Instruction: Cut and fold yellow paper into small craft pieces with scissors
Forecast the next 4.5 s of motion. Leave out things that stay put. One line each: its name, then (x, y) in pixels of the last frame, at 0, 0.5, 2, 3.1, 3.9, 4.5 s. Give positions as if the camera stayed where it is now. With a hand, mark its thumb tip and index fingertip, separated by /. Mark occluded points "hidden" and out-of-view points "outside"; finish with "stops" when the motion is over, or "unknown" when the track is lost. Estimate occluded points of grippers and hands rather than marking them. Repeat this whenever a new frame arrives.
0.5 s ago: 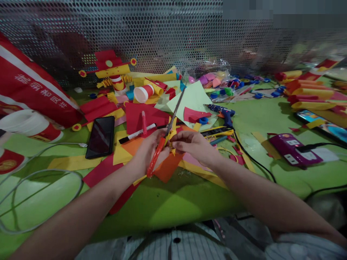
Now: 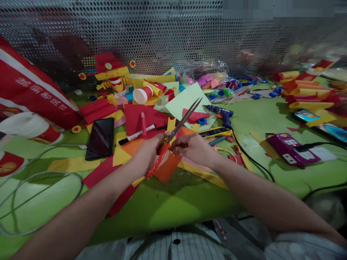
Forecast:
scissors with orange and yellow handles: (169, 142) hidden (165, 141) (151, 133) (150, 142) (150, 142)
notched yellow paper strip: (171, 131) (178, 139) (178, 141) (173, 130) stops
small yellow round paper cutouts: hidden hidden hidden (182, 128) (173, 140) (167, 147)
right hand: (174, 151)/(171, 152) (188, 123)/(188, 126) (186, 129)/(187, 132) (187, 123)/(186, 126) (168, 148)/(169, 149) (168, 146)/(167, 149)

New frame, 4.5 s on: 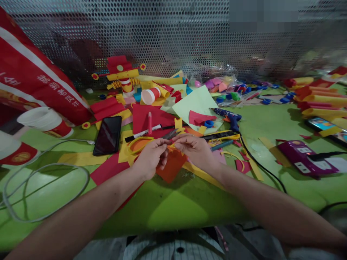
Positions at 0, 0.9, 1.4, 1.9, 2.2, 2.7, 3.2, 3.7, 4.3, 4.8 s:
small yellow paper circle: (170, 147) (177, 147) hidden hidden hidden (172, 142) (175, 145) (179, 139) (180, 138) (174, 145)
small yellow round paper cutouts: (173, 147) (181, 150) (182, 147) hidden hidden hidden (177, 145) (181, 137) (183, 136) hidden
left hand: (167, 146)/(169, 145) (180, 152)/(176, 153) (176, 153)/(176, 157) (176, 160)/(178, 164) (177, 155)/(174, 163) (173, 148)/(169, 152) (174, 147)/(172, 154) (170, 148)/(173, 138) (169, 148)/(171, 132) (172, 149)/(172, 132)
right hand: (174, 145)/(173, 148) (177, 143)/(178, 147) (176, 139)/(181, 145) (186, 167)/(187, 168) (181, 156)/(179, 158) (181, 143)/(176, 145) (177, 143)/(177, 147) (178, 139)/(181, 142) (180, 142)/(177, 138) (175, 153)/(170, 152)

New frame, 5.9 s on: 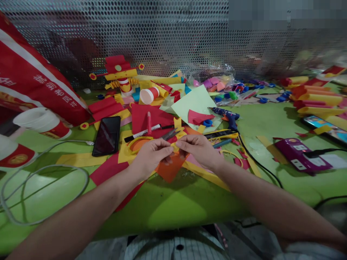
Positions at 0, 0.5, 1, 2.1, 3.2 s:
small yellow paper circle: (175, 147) (172, 143) (165, 135) (173, 142) (169, 142)
small yellow round paper cutouts: (176, 147) (174, 143) (178, 138) (176, 140) (180, 138)
left hand: (177, 149)/(172, 152) (175, 144)/(168, 148) (168, 139)/(163, 141) (176, 145)/(173, 148) (170, 143)/(166, 146)
right hand: (174, 144)/(177, 151) (174, 147)/(171, 139) (175, 143)/(173, 130) (174, 144)/(177, 143) (180, 137)/(179, 134)

